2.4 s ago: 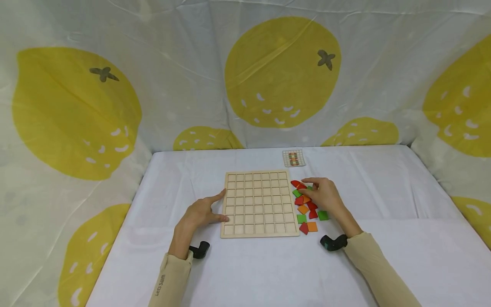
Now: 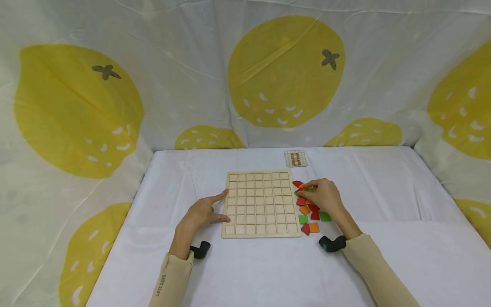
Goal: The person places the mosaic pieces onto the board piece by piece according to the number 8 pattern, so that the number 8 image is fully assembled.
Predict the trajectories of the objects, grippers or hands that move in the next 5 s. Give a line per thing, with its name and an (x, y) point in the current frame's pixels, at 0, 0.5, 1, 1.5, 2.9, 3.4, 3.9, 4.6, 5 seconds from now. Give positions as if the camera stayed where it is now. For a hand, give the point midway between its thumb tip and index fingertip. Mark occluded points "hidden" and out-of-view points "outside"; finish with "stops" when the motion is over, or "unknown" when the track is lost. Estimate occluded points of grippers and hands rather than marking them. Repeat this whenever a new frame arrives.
red quarter-circle tile: (303, 186) (302, 186) (292, 186) (270, 183) stops
right hand: (296, 192) (294, 193) (285, 188) (264, 185) (285, 184) (307, 191) stops

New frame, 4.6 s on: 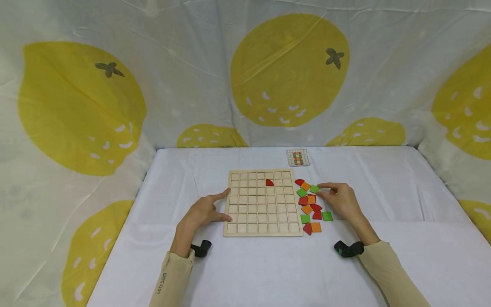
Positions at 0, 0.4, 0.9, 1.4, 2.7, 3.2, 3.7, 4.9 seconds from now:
green square tile: (315, 189) (314, 189) (293, 190) (272, 190) stops
right hand: (314, 191) (312, 190) (290, 191) (268, 192) (284, 190) (302, 196) (300, 202) (306, 197)

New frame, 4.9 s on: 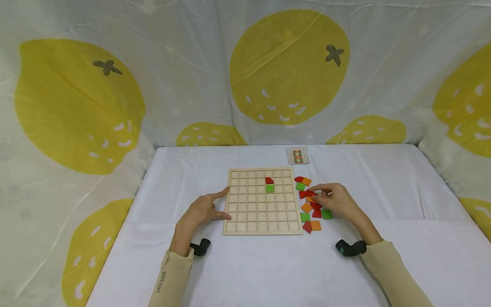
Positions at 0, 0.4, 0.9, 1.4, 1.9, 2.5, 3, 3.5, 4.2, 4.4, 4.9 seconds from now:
red quarter-circle tile: (309, 194) (310, 190) (308, 191) (308, 191) (311, 192) (311, 192) (309, 192) (293, 193) (271, 199) stops
right hand: (306, 196) (307, 194) (307, 197) (305, 192) (308, 194) (307, 194) (306, 193) (290, 194) (268, 199) stops

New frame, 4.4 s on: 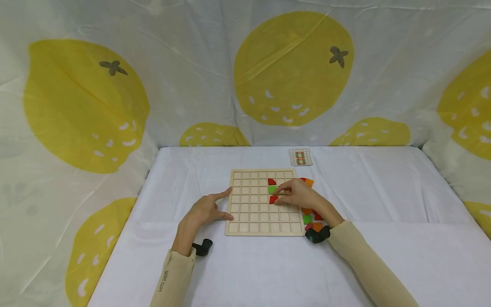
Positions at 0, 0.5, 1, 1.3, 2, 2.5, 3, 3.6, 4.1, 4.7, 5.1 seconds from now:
orange square tile: hidden hidden hidden hidden (311, 201) (312, 200) (310, 200) (301, 195) (275, 198) (265, 197) (264, 199)
right hand: (268, 201) (267, 199) (276, 198) (295, 197) (305, 203) (308, 204) (307, 203) (297, 198) (270, 200) (261, 199) (261, 199)

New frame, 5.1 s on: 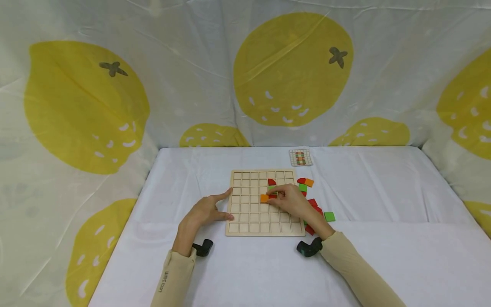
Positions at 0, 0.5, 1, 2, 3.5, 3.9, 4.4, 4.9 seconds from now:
orange square tile: (309, 182) (309, 182) (309, 182) hidden (312, 184) (310, 182) (288, 184) (268, 183)
right hand: (261, 200) (260, 199) (259, 199) (289, 193) (312, 186) (308, 184) (286, 184) (265, 183)

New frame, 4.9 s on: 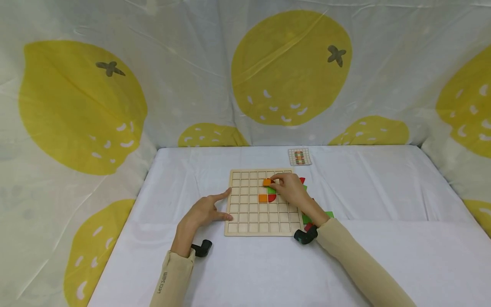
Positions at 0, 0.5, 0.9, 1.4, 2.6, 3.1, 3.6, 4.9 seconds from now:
right hand: (264, 183) (261, 181) (258, 182) (258, 181) (299, 197) (301, 196) (302, 196) (307, 196)

